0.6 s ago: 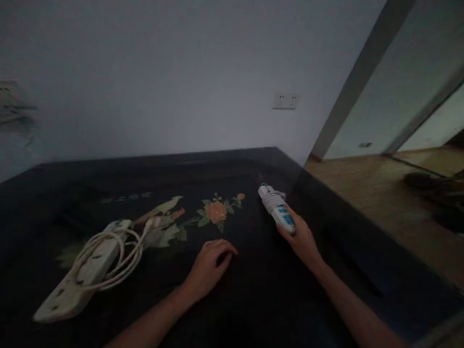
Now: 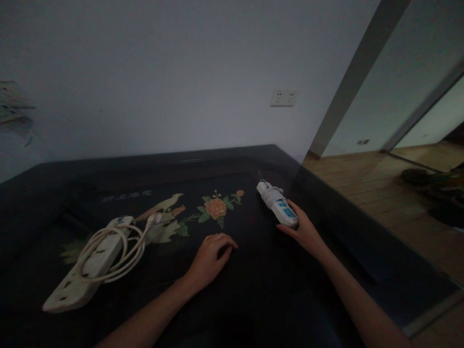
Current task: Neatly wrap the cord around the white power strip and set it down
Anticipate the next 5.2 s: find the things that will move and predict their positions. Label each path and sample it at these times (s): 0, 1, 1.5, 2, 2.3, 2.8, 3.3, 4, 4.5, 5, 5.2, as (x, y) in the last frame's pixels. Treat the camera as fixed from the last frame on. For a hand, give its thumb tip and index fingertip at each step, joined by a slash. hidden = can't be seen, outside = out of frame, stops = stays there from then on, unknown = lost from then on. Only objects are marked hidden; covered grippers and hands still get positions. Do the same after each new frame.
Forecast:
white Philips power strip with cord: (93, 265) (96, 263) (106, 255) (102, 257) (148, 242) (207, 273) (207, 273) (207, 274) (206, 283) (209, 289) (208, 289)
left hand: (230, 248)/(238, 250) (118, 238)/(128, 229) (116, 253)/(95, 230) (111, 256)/(104, 227) (153, 248)/(142, 215) (214, 281)/(195, 240) (209, 277)/(203, 245) (209, 272)/(202, 246) (211, 277)/(204, 253) (211, 277)/(205, 250) (210, 278)/(203, 249)
right hand: (279, 224)/(287, 200) (293, 218)/(297, 203) unknown

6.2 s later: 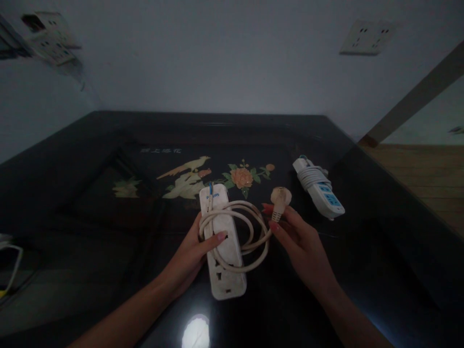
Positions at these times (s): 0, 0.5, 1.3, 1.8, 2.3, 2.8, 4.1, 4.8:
white Philips power strip with cord: (221, 240) (221, 235) (223, 238) (219, 236) (221, 240) (228, 249) (220, 252) (223, 257)
left hand: (228, 231)/(221, 211) (224, 226)/(228, 219) (226, 228)/(228, 220) (221, 221)/(226, 214) (227, 236)/(221, 223) (229, 246)/(229, 226) (217, 240)/(231, 224) (217, 233)/(235, 226)
right hand: (269, 223)/(262, 209) (269, 226)/(264, 221) (267, 235)/(263, 244) (252, 259)/(248, 253) (255, 254)/(254, 259) (258, 247)/(257, 247) (260, 250)/(258, 256) (264, 262)/(259, 261)

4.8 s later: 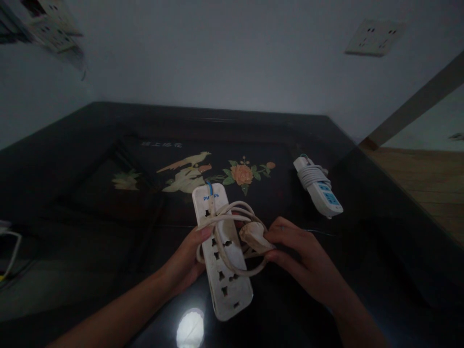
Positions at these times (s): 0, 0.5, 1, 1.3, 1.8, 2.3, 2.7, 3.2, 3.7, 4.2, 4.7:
white Philips power strip with cord: (221, 248) (220, 247) (217, 240) (216, 240) (216, 240) (220, 244) (219, 243) (225, 243) (224, 242) (221, 240) (220, 241)
left hand: (216, 225)/(234, 219) (207, 224)/(229, 221) (212, 236)/(233, 213) (207, 244)/(229, 215) (209, 245)/(229, 212) (215, 251)/(234, 221) (229, 266)/(239, 239) (229, 252)/(236, 233) (228, 255)/(233, 245) (227, 257)/(231, 234) (209, 248)/(224, 224)
right hand: (262, 254)/(257, 254) (256, 260)/(260, 259) (251, 254)/(252, 260) (252, 251)/(249, 256) (255, 248)/(250, 251) (257, 246)/(254, 248) (255, 239)/(251, 239) (267, 245)/(253, 241) (270, 238)/(257, 240) (264, 234)/(251, 231) (253, 232)/(249, 226)

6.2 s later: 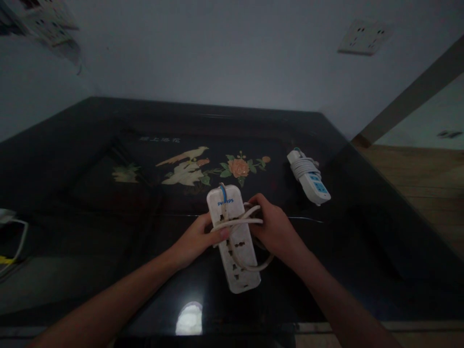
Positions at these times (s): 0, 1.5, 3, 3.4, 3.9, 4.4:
white Philips power strip with cord: (233, 238) (231, 238) (224, 228) (233, 234) (228, 234) (230, 241)
left hand: (232, 230)/(238, 218) (228, 224)/(235, 222) (220, 211)/(226, 205) (204, 193)/(227, 198) (198, 190)/(222, 193) (201, 190)/(229, 192)
right hand: (248, 223)/(247, 212) (247, 225)/(242, 205) (248, 206)/(249, 211) (246, 211)/(250, 212) (246, 204)/(249, 210) (248, 204)/(249, 212)

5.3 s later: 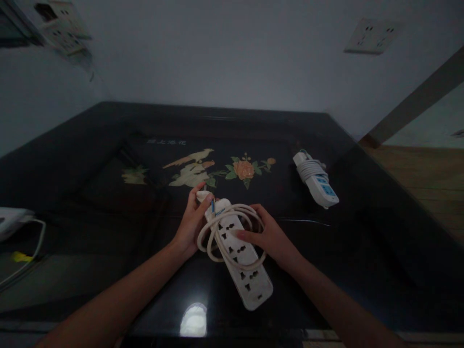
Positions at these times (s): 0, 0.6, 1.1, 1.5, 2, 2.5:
white Philips power strip with cord: (238, 251) (269, 215) (285, 212) (299, 153) (306, 180) (287, 207)
left hand: (214, 194)/(206, 184) (169, 171)/(150, 160) (200, 186)/(195, 177) (237, 250)/(242, 237) (212, 244)/(219, 248) (137, 188)/(146, 178)
right hand: (235, 232)/(243, 216) (273, 196)/(278, 189) (296, 185)/(295, 175) (323, 116)/(323, 113) (312, 159)/(320, 159) (289, 185)/(296, 181)

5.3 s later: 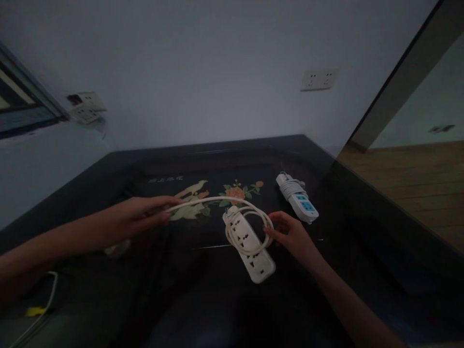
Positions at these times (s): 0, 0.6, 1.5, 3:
right hand: (263, 228)/(265, 223) (262, 230)/(262, 221) (264, 220)/(266, 215) (263, 224)/(252, 221)

